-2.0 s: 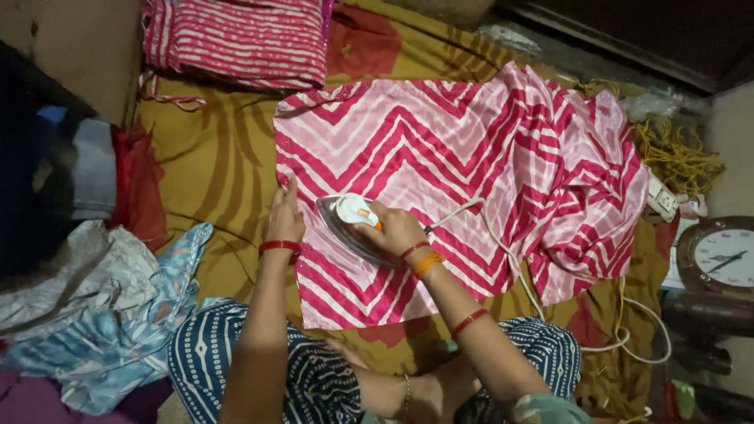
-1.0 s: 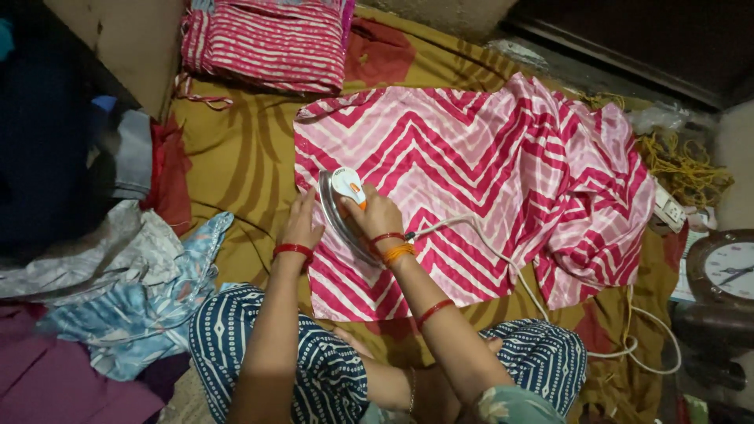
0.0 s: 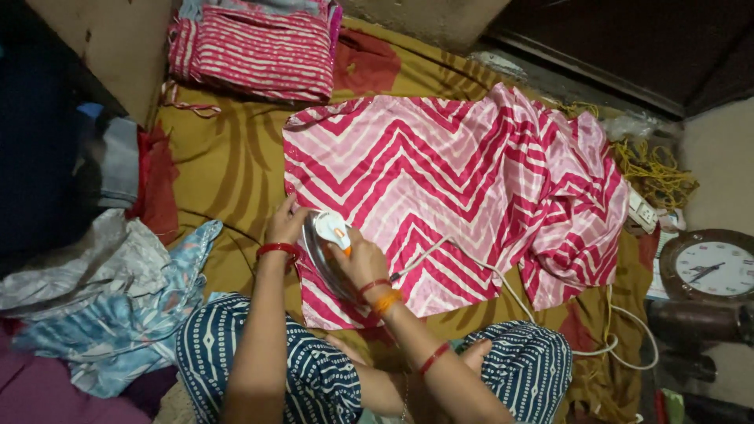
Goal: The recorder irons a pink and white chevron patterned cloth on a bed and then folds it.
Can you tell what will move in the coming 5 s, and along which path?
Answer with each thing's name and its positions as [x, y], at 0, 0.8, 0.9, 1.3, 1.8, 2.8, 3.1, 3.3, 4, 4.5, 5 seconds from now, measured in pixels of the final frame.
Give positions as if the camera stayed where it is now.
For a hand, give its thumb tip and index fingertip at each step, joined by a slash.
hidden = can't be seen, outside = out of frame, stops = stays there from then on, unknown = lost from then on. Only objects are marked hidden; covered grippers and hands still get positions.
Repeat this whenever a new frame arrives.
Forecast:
orange and white electric iron: [338, 258] [332, 253] [332, 248] [339, 258] [338, 232] [335, 246] [339, 247] [339, 240] [341, 230] [363, 255] [368, 229]
left hand: [308, 207]/[293, 192] [300, 201]/[289, 189] [299, 201]/[289, 190] [302, 205]/[292, 194] [302, 203]/[293, 195] [307, 222]/[298, 200] [310, 220]/[299, 200] [310, 218]/[299, 198] [312, 219]/[301, 200] [323, 238]/[307, 214] [329, 250]/[307, 219]
right hand: [331, 244]/[346, 233] [320, 240]/[338, 228] [319, 236]/[338, 226] [327, 245]/[346, 233] [324, 217]/[345, 211] [327, 230]/[346, 221] [329, 233]/[349, 225] [328, 227]/[347, 219] [330, 215]/[348, 210] [357, 240]/[373, 235] [362, 208]/[379, 210]

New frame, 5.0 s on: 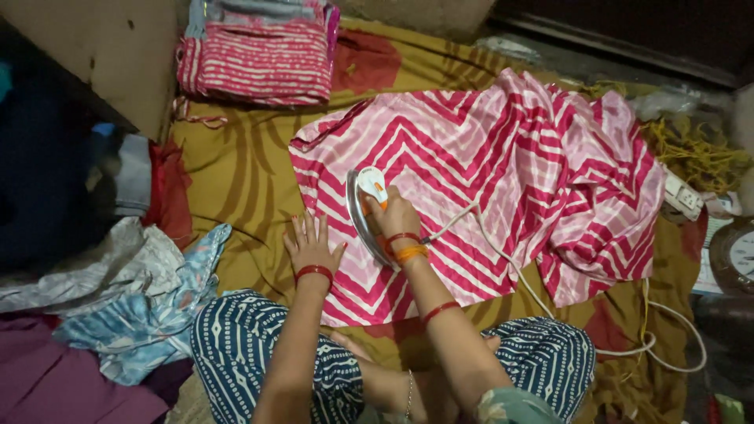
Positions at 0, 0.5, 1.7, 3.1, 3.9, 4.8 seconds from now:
orange and white electric iron: [378, 218] [394, 243] [402, 237] [402, 225] stops
right hand: [369, 197]/[388, 198] [385, 225]/[405, 224] [394, 220]/[412, 215] [395, 207]/[413, 204] stops

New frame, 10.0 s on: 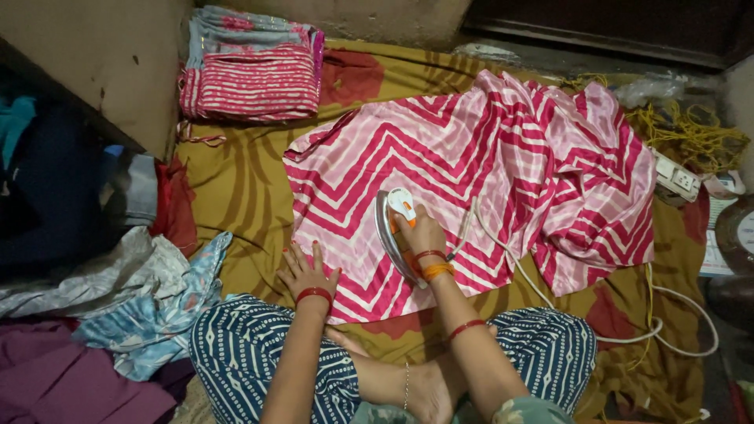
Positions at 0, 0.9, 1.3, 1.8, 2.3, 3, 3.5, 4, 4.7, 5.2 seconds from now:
orange and white electric iron: [406, 237] [410, 231] [410, 235] [410, 233] [411, 233] [458, 257] [566, 244] [626, 318] [609, 326] [615, 315]
left hand: [338, 267]/[315, 240] [338, 268]/[314, 241] [338, 268]/[314, 242] [339, 268]/[315, 242] [339, 268]/[315, 241] [358, 295]/[343, 254] [367, 317]/[353, 260] [369, 321]/[365, 267] [362, 302]/[357, 282] [373, 299]/[371, 282]
right hand: [396, 215]/[415, 216] [400, 211]/[418, 212] [400, 215]/[419, 215] [399, 213]/[418, 211] [401, 214]/[421, 214] [484, 252]/[484, 248] [573, 259]/[592, 250] [624, 332]/[645, 327] [608, 345]/[610, 341] [614, 326]/[633, 324]

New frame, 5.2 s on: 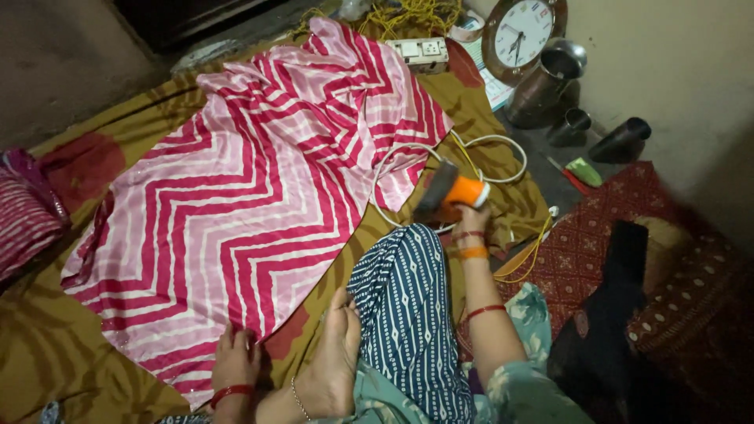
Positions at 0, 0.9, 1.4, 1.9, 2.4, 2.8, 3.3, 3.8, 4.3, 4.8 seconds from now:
orange and white electric iron: [451, 194] [453, 212] [467, 116] [462, 95] [467, 96] [451, 85] [439, 94] [433, 85] [426, 95] [436, 100]
pink and white chevron cloth: [265, 188] [265, 188] [265, 188] [265, 188] [273, 126] [285, 126] [293, 109] stops
left hand: [257, 346]/[247, 333] [322, 253]/[313, 234] [347, 154]/[346, 137] [386, 86]/[398, 70] [384, 128]/[388, 131] [409, 167]/[425, 154] [390, 96]/[390, 82] [373, 57]/[379, 51] [367, 56]/[374, 46] [377, 86]/[379, 81]
right hand: [456, 203]/[467, 191] [460, 219]/[462, 213] [463, 131]/[474, 123] [457, 107]/[469, 98] [461, 117]/[467, 114] [447, 101]/[459, 97] [435, 108]/[445, 104] [434, 112]/[460, 89] [418, 121]/[422, 111] [426, 119]/[437, 112]

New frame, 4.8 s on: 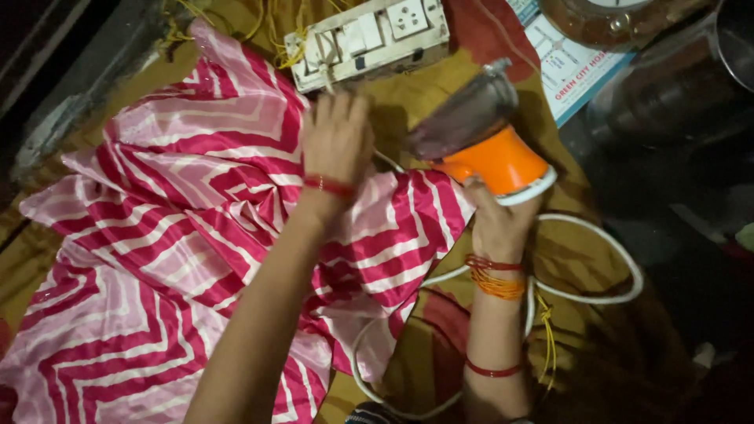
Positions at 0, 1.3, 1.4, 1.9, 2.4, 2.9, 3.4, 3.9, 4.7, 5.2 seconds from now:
orange and white electric iron: [485, 138] [479, 145] [469, 135] [416, 133] stops
pink and white chevron cloth: [206, 247] [182, 319] [174, 320] [196, 340] [196, 340] [164, 374] [153, 370] outside [175, 395] [150, 372]
left hand: [354, 119]/[357, 101] [198, 305]/[187, 295] [202, 316]/[189, 297] outside/[219, 404] outside outside outside outside outside outside
right hand: [468, 182]/[494, 157] [481, 178]/[494, 155] [476, 175]/[490, 154] [390, 316]/[388, 300] [278, 303]/[266, 273] outside [225, 419]/[214, 414] outside [318, 411]/[315, 395] [195, 400]/[202, 379]

